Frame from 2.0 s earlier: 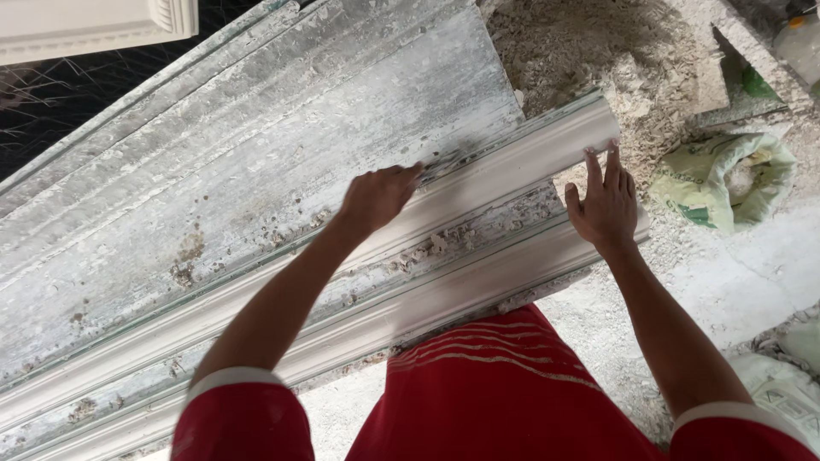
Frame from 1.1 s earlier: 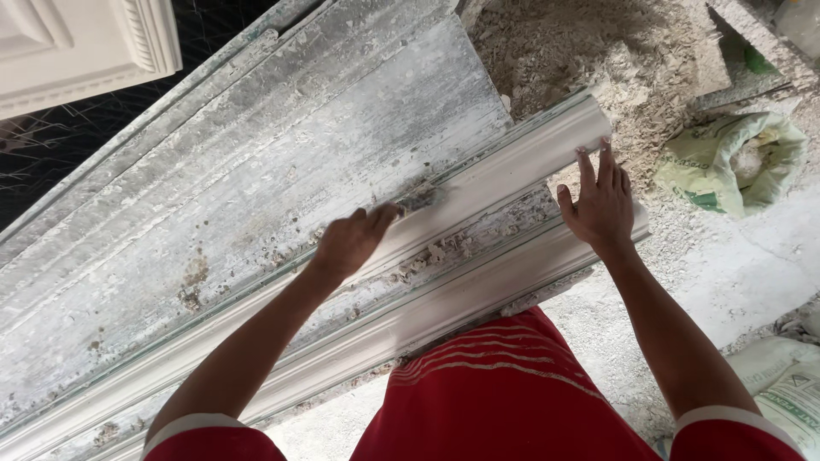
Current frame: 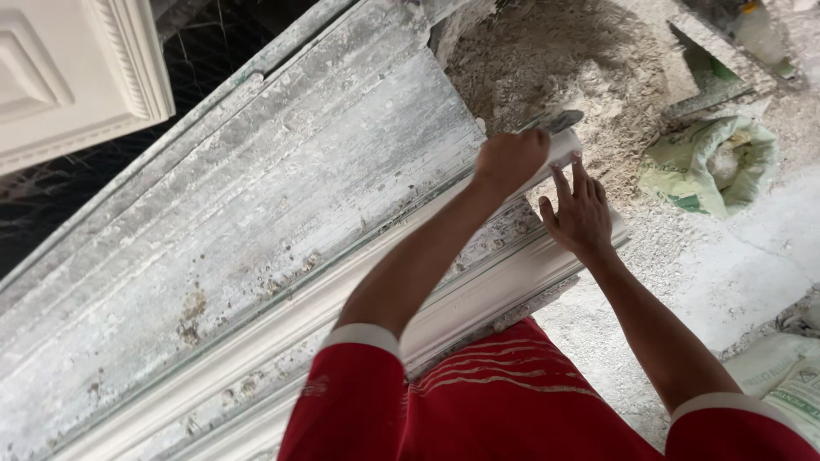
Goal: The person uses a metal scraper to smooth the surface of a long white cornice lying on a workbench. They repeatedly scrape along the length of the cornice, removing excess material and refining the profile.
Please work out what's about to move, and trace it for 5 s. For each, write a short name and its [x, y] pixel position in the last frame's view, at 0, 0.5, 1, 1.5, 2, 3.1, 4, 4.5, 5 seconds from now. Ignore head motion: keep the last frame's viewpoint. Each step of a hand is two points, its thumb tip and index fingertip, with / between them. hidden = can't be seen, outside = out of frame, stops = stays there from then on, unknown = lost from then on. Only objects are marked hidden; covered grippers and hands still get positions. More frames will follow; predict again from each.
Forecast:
metal scraper with dark handle: [551, 124] [560, 118] [397, 215] [512, 73] [459, 69] [428, 221] outside outside outside
left hand: [526, 155]/[529, 135] [540, 142]/[542, 126] [389, 227]/[383, 221] [513, 93]/[509, 50] [432, 107]/[447, 79] [437, 221]/[425, 192] outside outside outside
right hand: [541, 197]/[557, 163] [545, 198]/[556, 166] [544, 198]/[557, 166] [547, 192]/[558, 160] [542, 193]/[556, 162] [545, 183]/[559, 148] [276, 441]/[291, 431] outside outside

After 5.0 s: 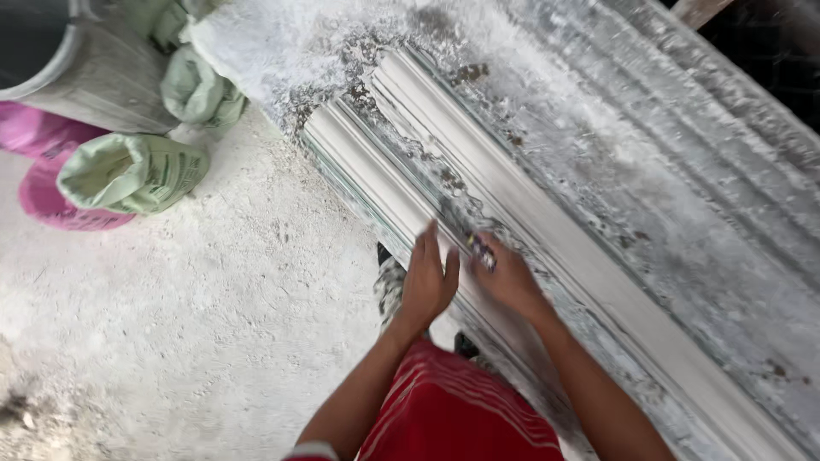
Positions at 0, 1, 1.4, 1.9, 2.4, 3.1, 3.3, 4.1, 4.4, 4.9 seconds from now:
metal scraper with dark handle: [466, 233] [394, 146] [419, 158] [401, 138] [417, 168] [394, 138] [408, 148] [406, 160] [420, 186] [467, 236]
left hand: [454, 245]/[435, 218] [371, 149]/[383, 120] [376, 170]/[379, 148] [375, 168]/[379, 146] [407, 189]/[413, 202] [360, 127]/[386, 141] [381, 140]/[401, 149] [373, 159]/[393, 163] [387, 181]/[406, 189] [436, 235]/[457, 239]
right hand: [473, 259]/[475, 226] [396, 157]/[403, 142] [417, 169]/[425, 170] [397, 146]/[409, 146] [405, 196]/[422, 182] [547, 333]/[574, 333] [544, 337]/[573, 337] [543, 334]/[571, 334] stops

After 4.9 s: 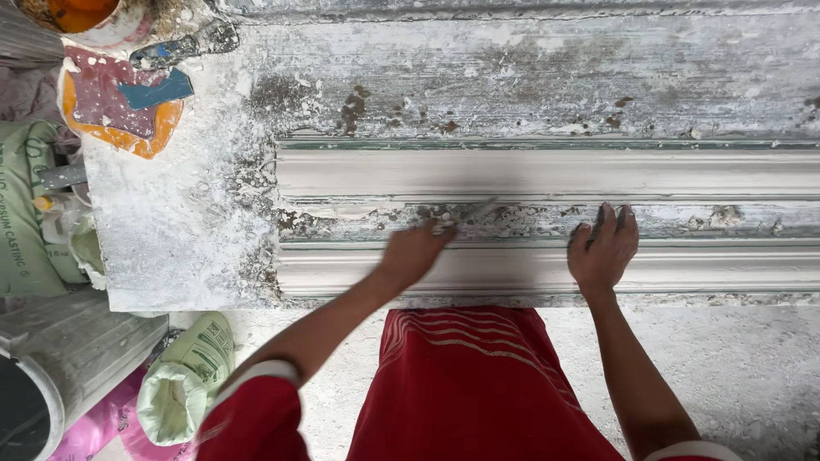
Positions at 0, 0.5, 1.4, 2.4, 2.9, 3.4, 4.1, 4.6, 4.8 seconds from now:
metal scraper with dark handle: [464, 216] [549, 208] [395, 206] [368, 216] [363, 200] [353, 201] [292, 205] [320, 218] [283, 241]
left hand: [441, 240]/[459, 226] [522, 235]/[538, 220] [426, 198]/[393, 202] [415, 231]/[373, 218] [391, 204]/[368, 199] [356, 197]/[337, 199] [296, 195]/[290, 193] [340, 229]/[319, 226] [310, 257]/[286, 249]
right hand: [586, 225]/[608, 204] [588, 225]/[610, 200] [584, 164]/[590, 129] [590, 161]/[601, 121] [590, 161]/[602, 120] [592, 161]/[605, 121] [595, 159]/[609, 118] [585, 187]/[588, 157] [554, 206]/[553, 179]

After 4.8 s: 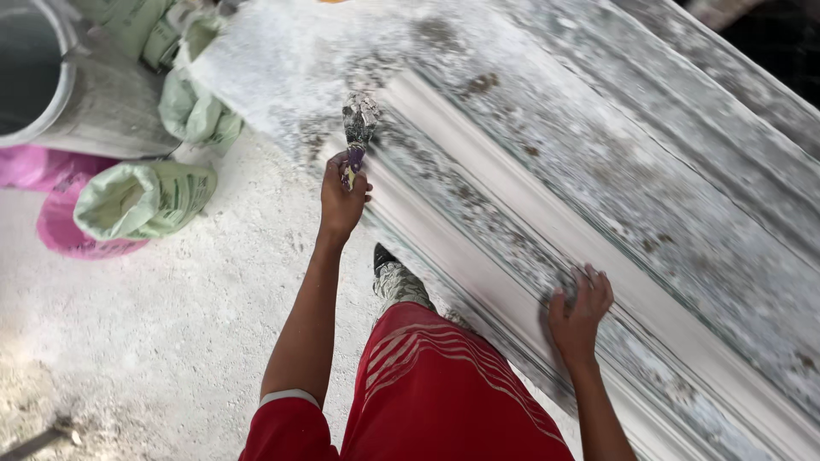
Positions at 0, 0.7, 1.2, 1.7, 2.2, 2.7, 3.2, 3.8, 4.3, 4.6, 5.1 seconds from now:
metal scraper with dark handle: [355, 143] [306, 230] [360, 175] [483, 217] [549, 271] [638, 349] [599, 318] [635, 356] outside outside outside
left hand: [361, 171]/[349, 152] [293, 250]/[314, 224] [341, 198]/[343, 181] [453, 221]/[467, 221] [516, 272]/[523, 273] [601, 352]/[605, 350] [564, 321]/[580, 315] [600, 357]/[619, 356] outside outside outside
right hand: [559, 293]/[574, 273] [493, 275]/[501, 249] [524, 319]/[546, 307] [554, 341]/[585, 342] [552, 337]/[582, 342] [551, 363]/[579, 366] [678, 432]/[704, 432] [674, 439]/[704, 444] outside outside outside

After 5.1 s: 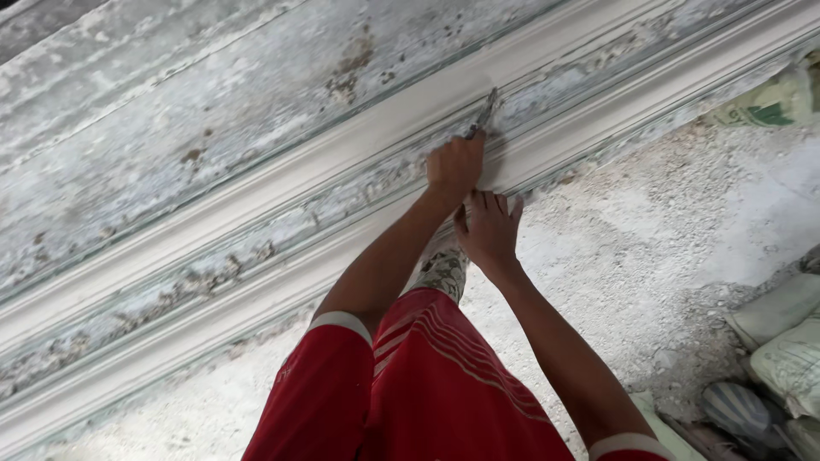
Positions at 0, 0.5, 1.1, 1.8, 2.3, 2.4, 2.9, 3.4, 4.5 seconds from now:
metal scraper with dark handle: [483, 115] [523, 104] [508, 116] [530, 147] [477, 139] [469, 135] [489, 120] [571, 70] outside
long white plaster cornice: [269, 186] [269, 186] [269, 186] [342, 153] [314, 177] stops
left hand: [471, 152]/[474, 133] [502, 142]/[509, 125] [497, 140]/[505, 129] [535, 181]/[537, 156] [457, 177]/[471, 150] [450, 169]/[466, 142] [473, 138]/[487, 120] [551, 93]/[564, 75] [710, 12]/outside
right hand: [463, 211]/[471, 192] [581, 149]/[581, 133] [716, 68]/[715, 50] outside outside outside [759, 5]/outside [758, 3]/outside [745, 24]/outside

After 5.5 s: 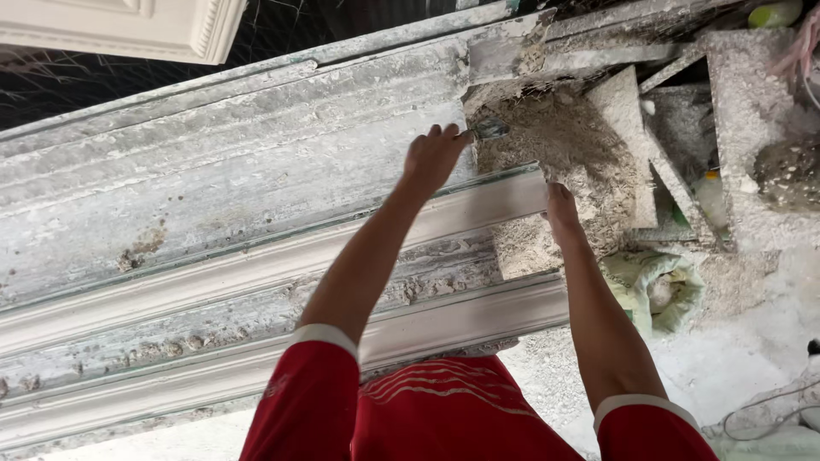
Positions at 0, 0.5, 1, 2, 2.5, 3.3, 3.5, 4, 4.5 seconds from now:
metal scraper with dark handle: [482, 129] [379, 191] [278, 312] [312, 293] [438, 262] [487, 260] [504, 257] [526, 246] [470, 262]
long white plaster cornice: [192, 288] [166, 301] [181, 285] stops
left hand: [453, 146]/[468, 129] [355, 216]/[370, 194] [264, 336]/[268, 317] [305, 314]/[317, 301] [422, 281]/[430, 274] [487, 275]/[490, 263] [501, 273]/[502, 262] [504, 283]/[505, 268] [457, 292]/[459, 280]
right hand: [546, 167]/[539, 182] [554, 196]/[548, 195] [563, 244]/[580, 226] [521, 281]/[538, 258] [541, 269]/[563, 244] [552, 262]/[567, 241] [549, 261]/[564, 239] stops

